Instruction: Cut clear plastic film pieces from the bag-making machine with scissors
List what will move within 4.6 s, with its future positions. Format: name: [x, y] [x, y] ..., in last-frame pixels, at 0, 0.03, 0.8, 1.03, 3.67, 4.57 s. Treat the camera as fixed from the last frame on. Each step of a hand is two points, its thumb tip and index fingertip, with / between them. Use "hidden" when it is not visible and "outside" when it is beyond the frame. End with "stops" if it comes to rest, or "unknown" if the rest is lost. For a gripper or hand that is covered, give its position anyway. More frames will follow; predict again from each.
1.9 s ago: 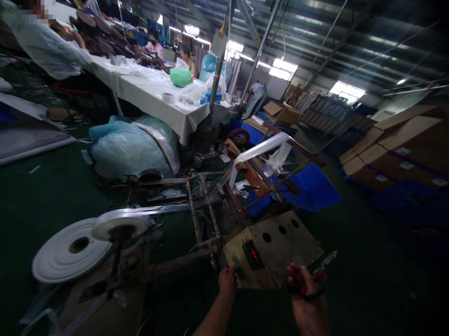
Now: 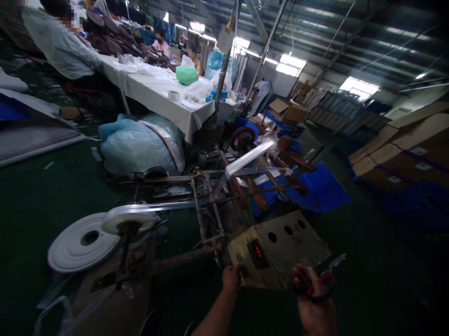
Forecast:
red and black handled scissors: [323, 279] [323, 279] [323, 278] [323, 278] [332, 292] [324, 272]
left hand: [239, 261]/[237, 272] [238, 261]/[237, 272] [237, 262]/[237, 272] [238, 261]/[237, 271] outside [238, 258]/[241, 266]
right hand: [307, 270]/[309, 269] [307, 270]/[308, 269] [306, 268]/[310, 269] [306, 268]/[309, 268] [328, 280]/[317, 277] [311, 263]/[311, 266]

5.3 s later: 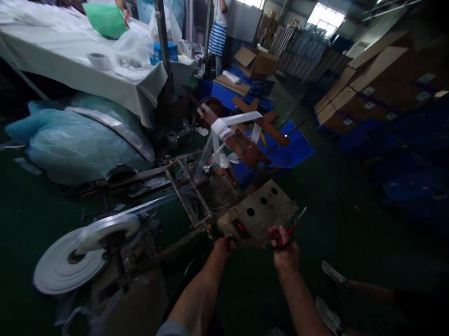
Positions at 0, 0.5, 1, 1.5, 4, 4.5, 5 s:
right hand: [280, 228]/[281, 228] [279, 229]/[281, 229] [278, 228]/[280, 229] [278, 229]/[280, 229] [293, 236]/[285, 234] unknown

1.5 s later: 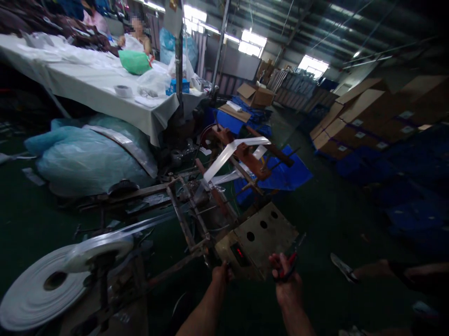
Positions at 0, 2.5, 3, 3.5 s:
red and black handled scissors: [291, 260] [295, 270] stops
right hand: [280, 256]/[282, 256] [295, 264]/[288, 262] unknown

